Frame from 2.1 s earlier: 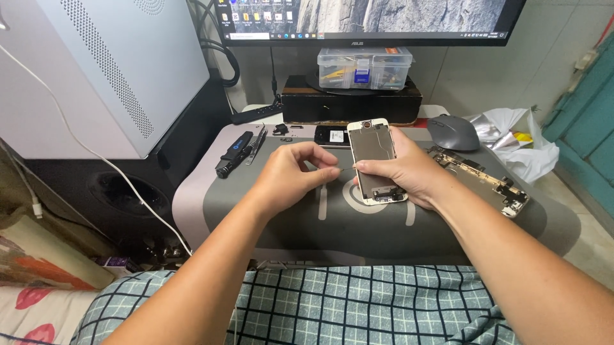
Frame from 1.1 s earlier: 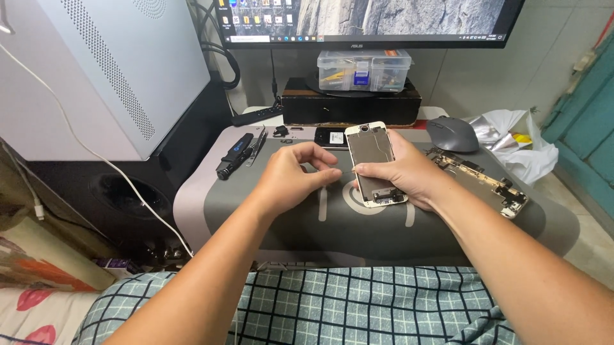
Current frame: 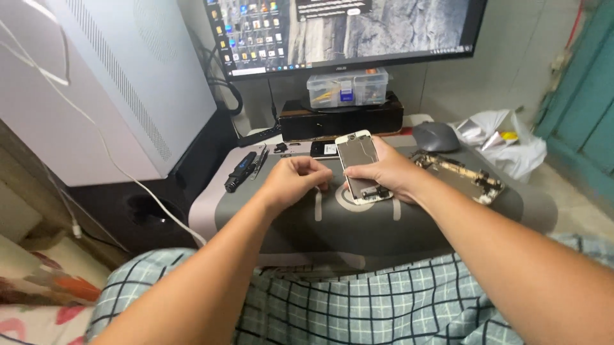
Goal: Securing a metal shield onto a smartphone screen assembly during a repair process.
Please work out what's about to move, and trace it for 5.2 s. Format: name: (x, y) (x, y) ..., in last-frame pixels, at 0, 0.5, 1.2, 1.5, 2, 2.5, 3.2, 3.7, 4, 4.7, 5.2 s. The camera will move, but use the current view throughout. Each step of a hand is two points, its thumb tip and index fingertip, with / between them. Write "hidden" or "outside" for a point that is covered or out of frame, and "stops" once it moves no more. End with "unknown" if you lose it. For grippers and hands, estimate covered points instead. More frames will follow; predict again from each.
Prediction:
white phone screen assembly with metal shield: (363, 168) (332, 192) (388, 182) (382, 181) (379, 177) (348, 169) (366, 174) (365, 176) (365, 175) (364, 172) (378, 176)
small gold precision screwdriver: (317, 172) (288, 184) (339, 186) (334, 187) (328, 169) (294, 158) (313, 173) (315, 175) (314, 174) (315, 180) (318, 166)
left hand: (328, 175)/(329, 177) (303, 204)/(300, 202) (354, 189)/(351, 186) (346, 192)/(345, 188) (339, 174)/(340, 186) (322, 161)/(317, 168) (344, 186)/(334, 180) (344, 190)/(335, 183) (343, 189)/(335, 180) (338, 189)/(334, 188) (312, 172)/(320, 171)
right hand: (342, 178)/(352, 148) (308, 206)/(321, 168) (367, 191)/(378, 159) (363, 192)/(372, 160) (366, 183)/(370, 157) (378, 183)/(359, 148) (379, 181)/(381, 166) (379, 182)/(381, 167) (379, 182)/(382, 166) (382, 174)/(380, 165) (400, 159)/(396, 164)

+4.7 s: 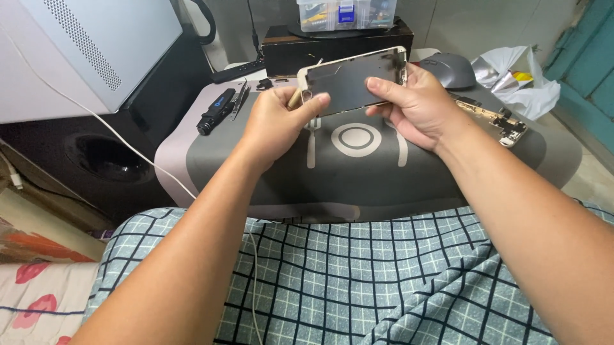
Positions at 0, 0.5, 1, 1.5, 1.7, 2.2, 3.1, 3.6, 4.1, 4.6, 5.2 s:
white phone screen assembly with metal shield: (353, 82) (370, 90) (385, 114) (376, 123) (373, 124) (371, 123) (374, 131) stops
small gold precision screwdriver: (296, 95) (300, 77) (232, 100) (233, 101) (231, 102) (295, 91) (322, 104) (324, 108) stops
left hand: (324, 102)/(320, 105) (293, 84)/(303, 84) (231, 106)/(239, 105) (234, 106)/(241, 105) (235, 107)/(235, 100) (296, 92)/(299, 88) (322, 104)/(328, 104) (323, 108)/(330, 109) stops
right hand: (374, 83)/(371, 75) (395, 65)/(390, 73) (378, 80)/(366, 67) (361, 97)/(362, 92) (360, 101)/(352, 90) (354, 103)/(352, 91) (350, 104)/(351, 93) (351, 103)/(354, 95) (351, 101)/(354, 96) (350, 103)/(353, 98) (349, 107)/(351, 95)

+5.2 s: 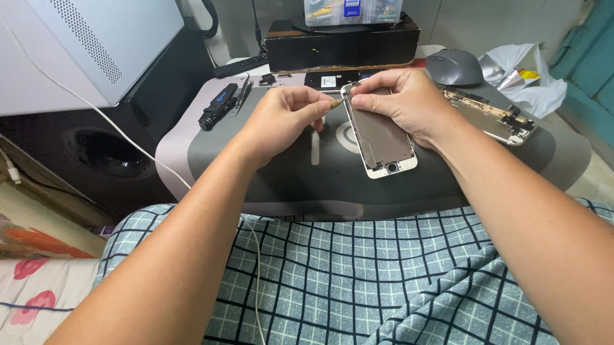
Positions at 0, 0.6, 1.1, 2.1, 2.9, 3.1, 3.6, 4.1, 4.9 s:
white phone screen assembly with metal shield: (378, 129) (379, 130) (380, 131) (380, 130) (381, 131) (382, 131) (382, 131) (382, 131) (363, 111)
small gold precision screwdriver: (328, 104) (313, 94) (317, 92) (324, 83) (342, 71) (345, 71) (346, 71) (345, 73) (243, 93)
left hand: (325, 104)/(331, 107) (327, 101)/(327, 93) (332, 101)/(331, 95) (337, 92)/(335, 83) (349, 55)/(342, 51) (354, 67)/(351, 51) (349, 65)/(359, 46) (350, 61)/(351, 55) (249, 98)/(248, 93)
right hand: (353, 102)/(356, 91) (359, 111)/(345, 93) (356, 113)/(343, 96) (358, 112)/(343, 94) (360, 111)/(343, 98) (360, 109)/(343, 98) (361, 111)/(343, 99) (361, 111)/(346, 98) (377, 94)/(364, 79)

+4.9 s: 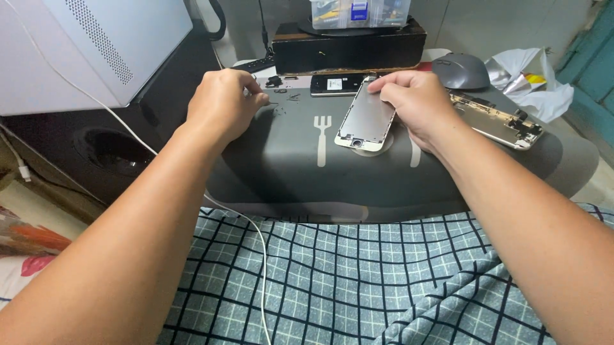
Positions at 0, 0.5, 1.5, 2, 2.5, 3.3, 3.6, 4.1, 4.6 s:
small gold precision screwdriver: (251, 95) (266, 89) (331, 106) (331, 107) (331, 106) (331, 106) (330, 105) (324, 117) (326, 123)
left hand: (257, 100)/(256, 95) (279, 88)/(277, 91) (325, 93)/(331, 109) (324, 92)/(331, 109) (323, 92)/(331, 109) (324, 94)/(329, 114) (323, 93)/(329, 112) (337, 125)/(331, 122) (340, 132)/(334, 128)
right hand: (384, 96)/(370, 82) (361, 99)/(364, 84) (358, 105)/(363, 94) (359, 105)/(362, 93) (359, 105)/(362, 94) (361, 106)/(359, 101) (361, 108)/(357, 96) (379, 99)/(384, 75) (376, 98)/(383, 74)

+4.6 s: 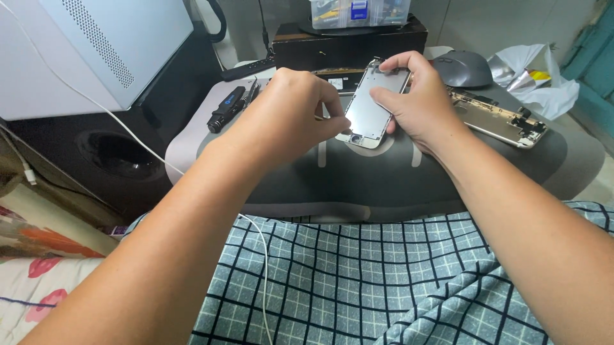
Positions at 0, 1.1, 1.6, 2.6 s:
small gold precision screwdriver: (324, 119) (326, 115) (327, 110) (334, 99)
left hand: (339, 128)/(332, 124) (339, 127)/(335, 118) (339, 120)/(332, 114) (324, 87)/(327, 105)
right hand: (375, 93)/(382, 69) (375, 94)/(382, 72) (373, 93)/(372, 84) (362, 97)/(366, 89)

